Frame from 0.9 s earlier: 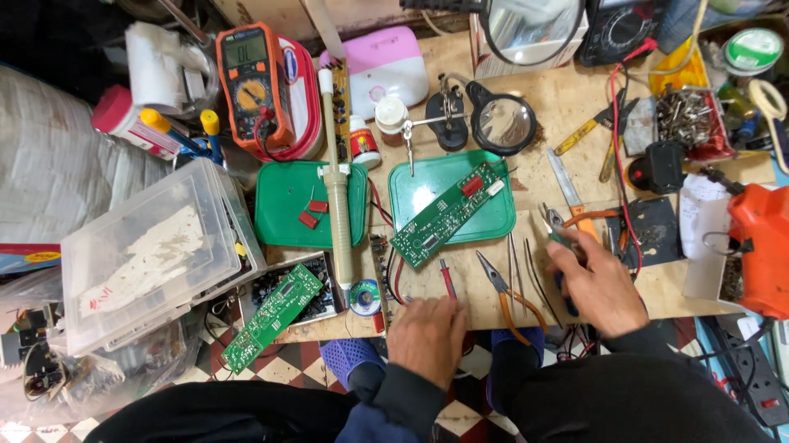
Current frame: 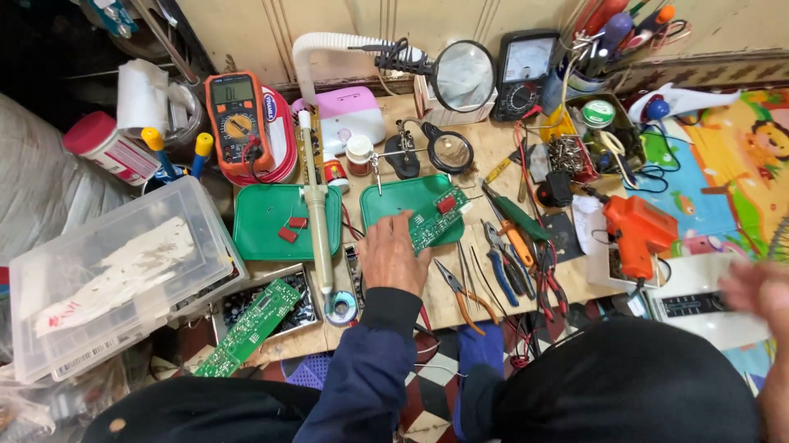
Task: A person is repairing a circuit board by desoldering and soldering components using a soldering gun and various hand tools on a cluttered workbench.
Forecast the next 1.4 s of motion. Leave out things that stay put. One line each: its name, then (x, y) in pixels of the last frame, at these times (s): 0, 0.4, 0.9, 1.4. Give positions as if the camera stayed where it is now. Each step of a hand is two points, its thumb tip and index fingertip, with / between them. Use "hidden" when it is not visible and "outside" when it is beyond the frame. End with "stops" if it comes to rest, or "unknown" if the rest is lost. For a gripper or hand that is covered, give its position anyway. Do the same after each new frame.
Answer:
green circuit board with red capacitor: (434, 219) (430, 238) (428, 118) (413, 108)
left hand: (424, 253)/(408, 213) (390, 267)/(414, 194) (369, 162)/(359, 129) (387, 135)/(398, 129)
right hand: (762, 292)/(736, 274) (472, 285)/(462, 193) (447, 184)/(472, 118) (429, 174)/(459, 109)

